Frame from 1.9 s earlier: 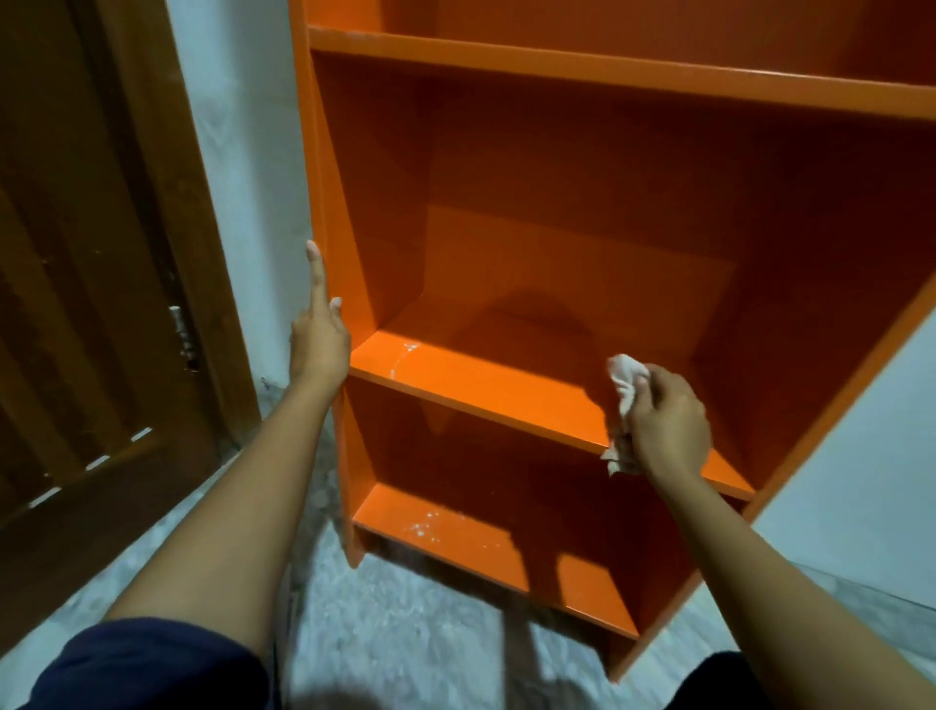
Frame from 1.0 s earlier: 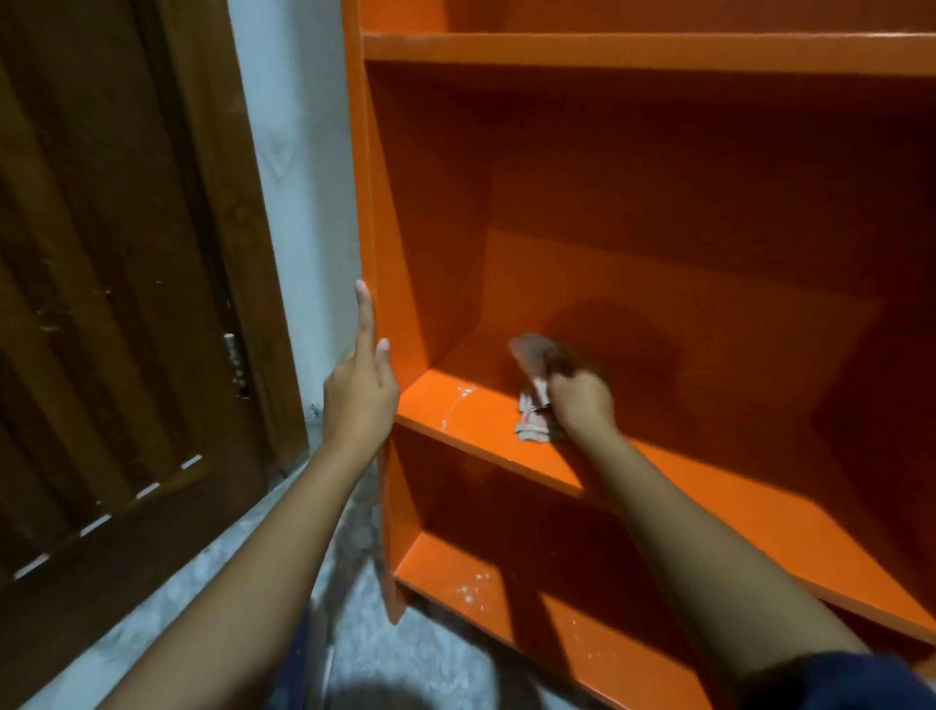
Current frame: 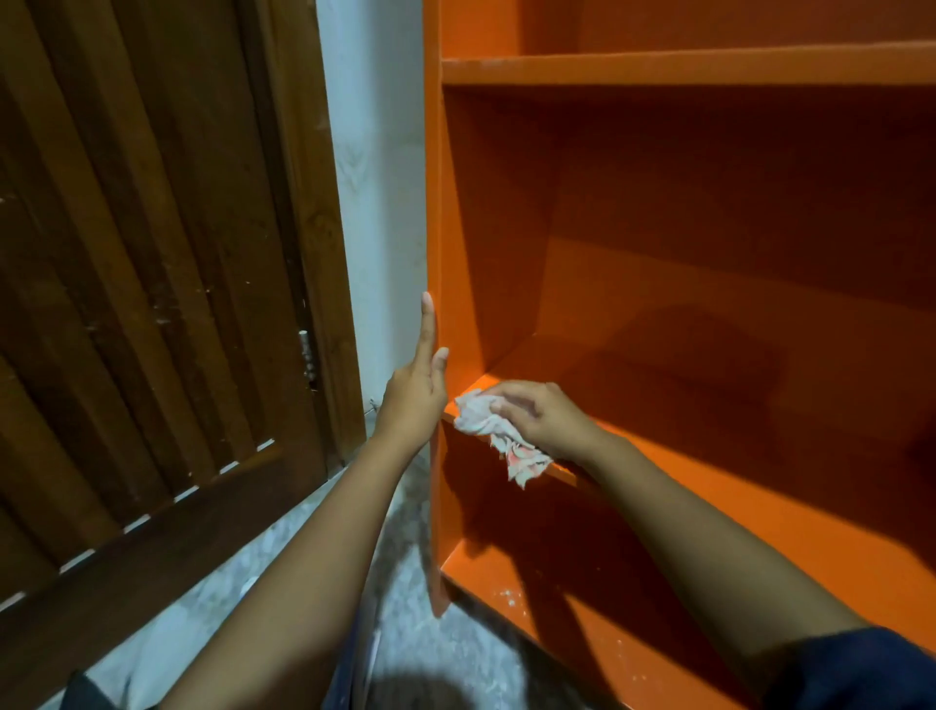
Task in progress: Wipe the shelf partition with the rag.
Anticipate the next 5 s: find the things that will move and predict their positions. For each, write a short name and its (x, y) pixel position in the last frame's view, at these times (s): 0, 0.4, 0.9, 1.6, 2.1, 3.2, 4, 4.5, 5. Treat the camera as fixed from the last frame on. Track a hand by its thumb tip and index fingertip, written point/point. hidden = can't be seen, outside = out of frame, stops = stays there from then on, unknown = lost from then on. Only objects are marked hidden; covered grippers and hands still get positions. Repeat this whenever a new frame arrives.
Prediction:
white patterned rag: (497, 433) (618, 452) (602, 462) (456, 405) (456, 433) (544, 625) (541, 583) (491, 598) (508, 602)
left hand: (448, 348)/(422, 296) (444, 349)/(418, 295) (444, 356)/(415, 300) (443, 353)/(415, 299) (443, 352)/(416, 295) (440, 486)/(419, 448) stops
right hand: (494, 404)/(481, 403) (630, 401)/(614, 393) (610, 481)/(623, 439) (457, 419)/(464, 386) (463, 444)/(456, 422) (557, 630)/(547, 601) (545, 560)/(541, 546) (502, 591)/(492, 578) (504, 613)/(524, 575)

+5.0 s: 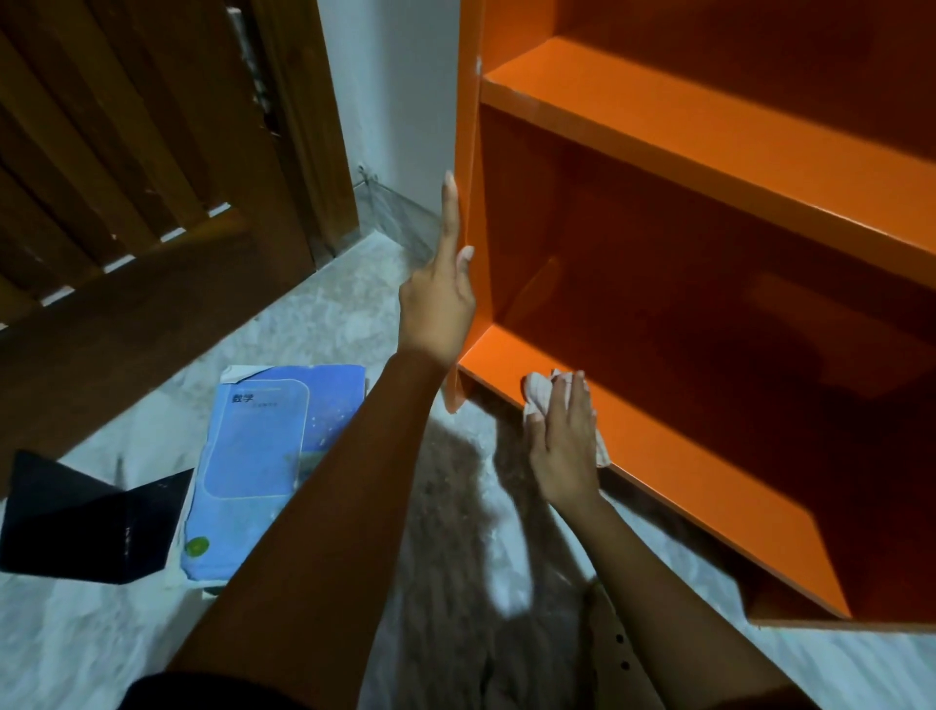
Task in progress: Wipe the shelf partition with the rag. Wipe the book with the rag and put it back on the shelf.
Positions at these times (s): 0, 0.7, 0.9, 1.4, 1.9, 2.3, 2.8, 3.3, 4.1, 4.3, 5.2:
white patterned rag: (543, 398) (469, 375) (466, 362) (553, 427) (572, 403) (448, 437) (345, 449) (332, 430) (432, 323) (312, 81) (421, 216)
blue math textbook: (271, 461) (271, 461) (271, 461) (271, 461) (271, 461) (271, 461) (271, 461) (132, 484) hidden hidden hidden
left hand: (465, 246)/(436, 183) (464, 243)/(436, 184) (462, 242)/(433, 185) (465, 245)/(435, 184) (465, 243)/(437, 181) (434, 282)/(444, 232) (216, 430)/(195, 423) (200, 433)/(192, 416) (74, 273)/outside outside unknown
right hand: (537, 409)/(563, 370) (470, 366)/(473, 342) (461, 370)/(468, 345) (562, 425)/(554, 401) (579, 372)/(574, 386) (447, 429)/(435, 415) (346, 406)/(343, 425) (338, 401)/(332, 422) (453, 263)/(463, 222) outside (426, 51)/(406, 50)

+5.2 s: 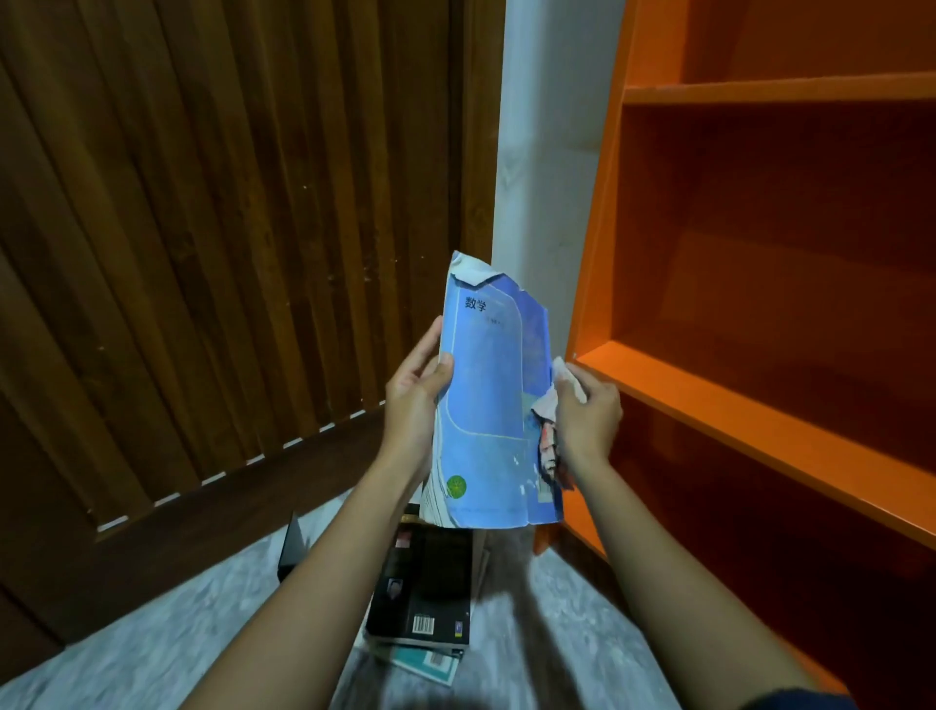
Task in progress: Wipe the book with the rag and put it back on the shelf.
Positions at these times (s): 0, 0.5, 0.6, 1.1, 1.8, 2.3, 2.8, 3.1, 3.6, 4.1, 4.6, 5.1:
white patterned rag: (551, 414) (514, 438) (471, 453) (462, 518) (571, 473) (553, 484) (578, 495) (595, 473) (551, 483) (483, 481) (481, 390) (518, 381)
blue math textbook: (493, 398) (476, 408) (468, 389) (449, 395) (478, 421) (483, 426) (499, 444) (525, 445) (514, 483) (459, 418) (462, 463) (489, 428)
left hand: (457, 357)/(448, 319) (450, 375)/(440, 340) (442, 376)/(432, 343) (416, 370)/(401, 337) (429, 388)/(421, 350) (443, 390)/(436, 350) (432, 409)/(424, 372) (444, 419)/(433, 385) (509, 395)/(482, 369) (440, 390)/(431, 360) (425, 365)/(427, 332) (446, 334)/(445, 301)
right hand: (559, 369)/(552, 365) (518, 415)/(516, 403) (475, 431)/(473, 413) (462, 498)/(461, 470) (588, 452)/(587, 438) (562, 457)/(559, 433) (561, 455)/(570, 430) (583, 443)/(597, 409) (548, 477)/(544, 433) (481, 474)/(488, 422) (493, 359)/(495, 338) (529, 355)/(528, 348)

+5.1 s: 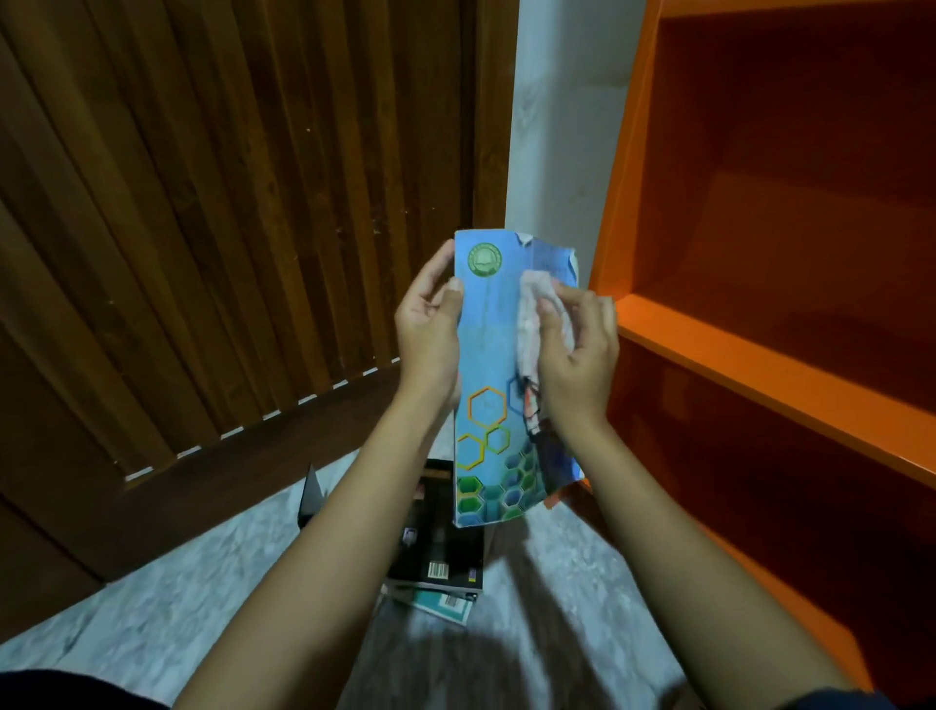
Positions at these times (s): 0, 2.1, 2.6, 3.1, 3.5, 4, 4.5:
white patterned rag: (537, 334) (643, 341) (703, 282) (696, 255) (691, 265) (714, 234) (516, 472)
blue math textbook: (506, 381) (565, 259) (665, 215) (676, 202) (670, 203) (676, 197) (676, 197)
left hand: (461, 283)/(461, 247) (475, 174)/(473, 137) (617, 159)/(593, 103) (655, 165)/(635, 106) (653, 172)/(639, 104) (623, 176)/(616, 138) (453, 424)/(447, 410)
right hand: (548, 306)/(547, 299) (635, 286)/(654, 240) (711, 233)/(727, 212) (709, 218)/(725, 188) (705, 230)/(718, 205) (726, 195)/(727, 172) (510, 445)/(505, 432)

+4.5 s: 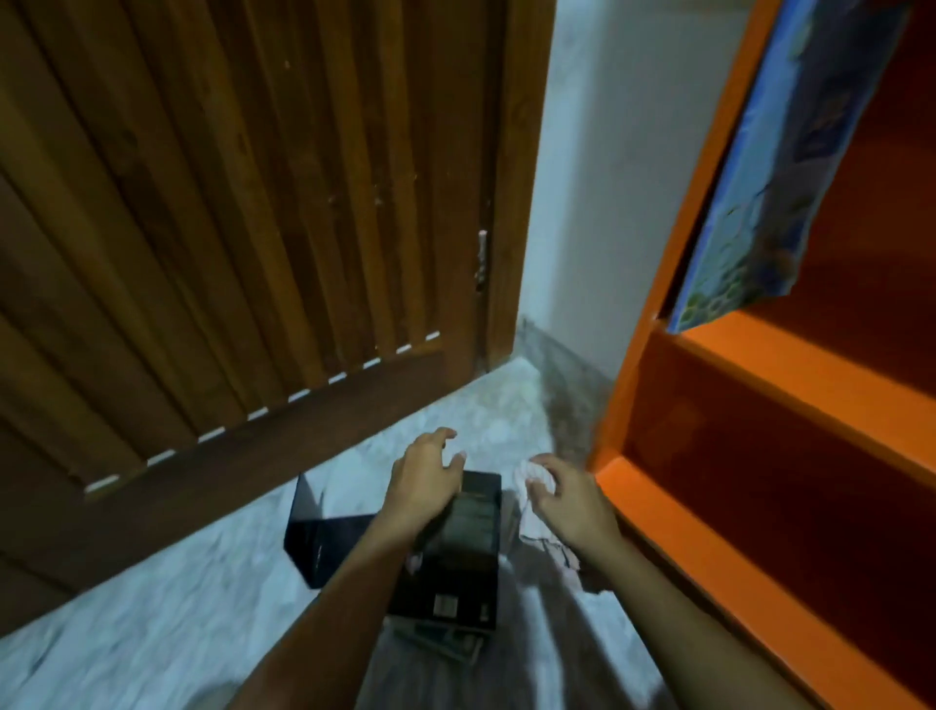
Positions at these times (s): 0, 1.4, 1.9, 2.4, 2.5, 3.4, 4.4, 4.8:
white patterned rag: (538, 512) (498, 525) (559, 351) (553, 319) (571, 321) (614, 453) (671, 426) (617, 426)
black Cyber Law book: (455, 553) (450, 508) (541, 463) (583, 415) (578, 395) (526, 345) (520, 388) (534, 386)
left hand: (463, 451)/(456, 432) (434, 467)/(432, 448) (507, 391)/(504, 338) (522, 361)/(512, 295) (510, 345)/(492, 279) (444, 346)/(417, 288) (429, 360)/(402, 307) (445, 359)/(429, 303)
right hand: (532, 480)/(526, 461) (496, 518)/(508, 498) (569, 313)/(580, 271) (572, 285)/(572, 234) (595, 282)/(594, 232) (628, 423)/(624, 382) (709, 383)/(715, 352) (623, 366)/(639, 316)

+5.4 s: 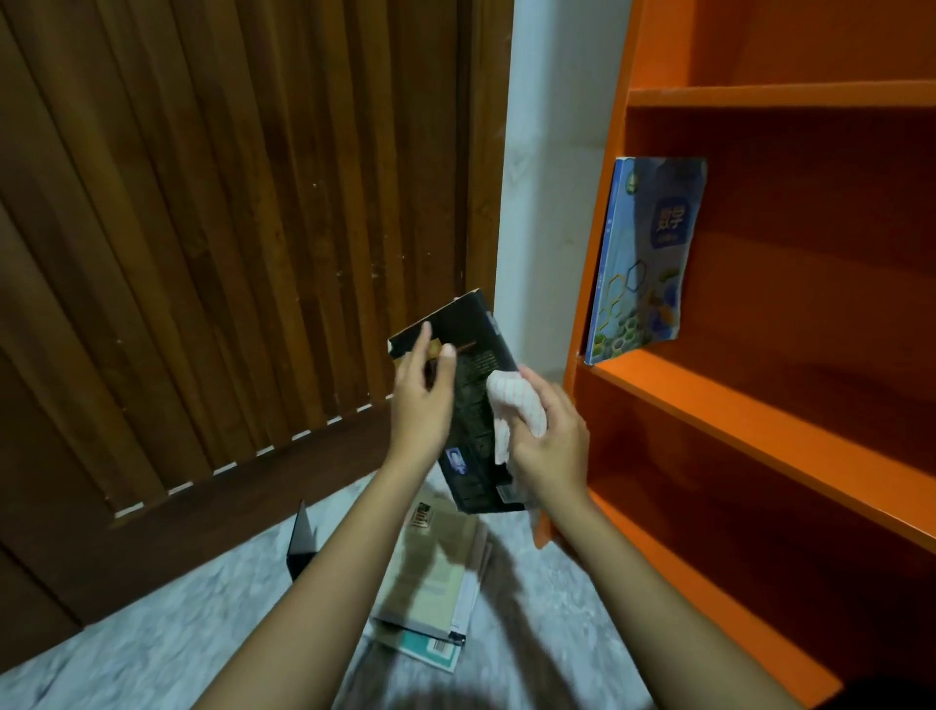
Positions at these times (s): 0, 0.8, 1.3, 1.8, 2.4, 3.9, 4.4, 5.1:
white patterned rag: (512, 414) (449, 355) (464, 383) (490, 416) (517, 470) (662, 311) (690, 311) (498, 508)
black Cyber Law book: (468, 403) (474, 455) (477, 386) (473, 371) (463, 362) (636, 283) (645, 274) (666, 259)
left hand: (455, 345)/(429, 319) (418, 335)/(401, 299) (403, 288)/(394, 265) (402, 292)/(394, 274) (381, 292)/(371, 274) (642, 237)/(627, 181) (630, 231)/(612, 176) (422, 474)/(419, 466)
right hand: (512, 409)/(514, 364) (450, 335)/(456, 306) (465, 347)/(466, 332) (493, 380)/(500, 360) (522, 440)/(522, 423) (664, 275)/(685, 252) (699, 266)/(708, 257) (488, 483)/(488, 467)

